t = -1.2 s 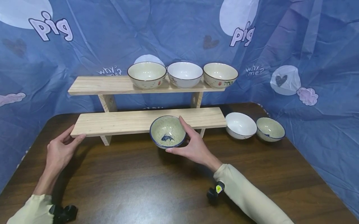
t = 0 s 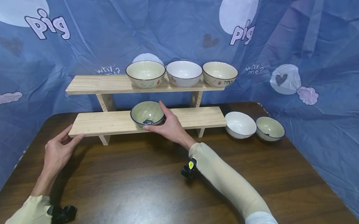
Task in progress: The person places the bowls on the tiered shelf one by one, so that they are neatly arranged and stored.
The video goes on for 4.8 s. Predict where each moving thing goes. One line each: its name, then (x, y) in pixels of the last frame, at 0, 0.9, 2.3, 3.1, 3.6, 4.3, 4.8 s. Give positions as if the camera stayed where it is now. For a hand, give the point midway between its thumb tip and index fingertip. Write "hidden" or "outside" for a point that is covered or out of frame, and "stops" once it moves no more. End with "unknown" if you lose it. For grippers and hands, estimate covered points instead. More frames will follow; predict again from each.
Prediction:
white bowl with dark rim: (241, 125) (241, 125) (241, 125) (241, 125) (240, 125) (242, 127) (242, 133)
right hand: (153, 113) (166, 117) (240, 136) (240, 127) (240, 126) (242, 128) (243, 134)

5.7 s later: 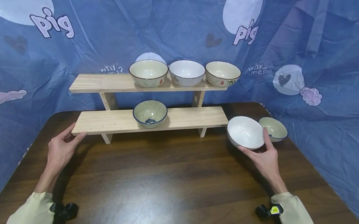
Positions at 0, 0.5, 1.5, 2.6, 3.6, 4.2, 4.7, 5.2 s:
white bowl with dark rim: (246, 133) (237, 129) (207, 116) (189, 110) stops
right hand: (247, 136) (239, 131) (211, 117) (196, 110) (242, 129) (266, 138) (269, 134) (269, 129)

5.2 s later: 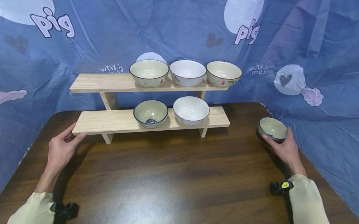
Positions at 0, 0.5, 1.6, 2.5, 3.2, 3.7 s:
green bowl with blue rim: (273, 130) (272, 130) (271, 131) (254, 123) (236, 115) (228, 112)
right hand: (270, 129) (268, 128) (269, 131) (253, 126) (236, 117) (228, 113)

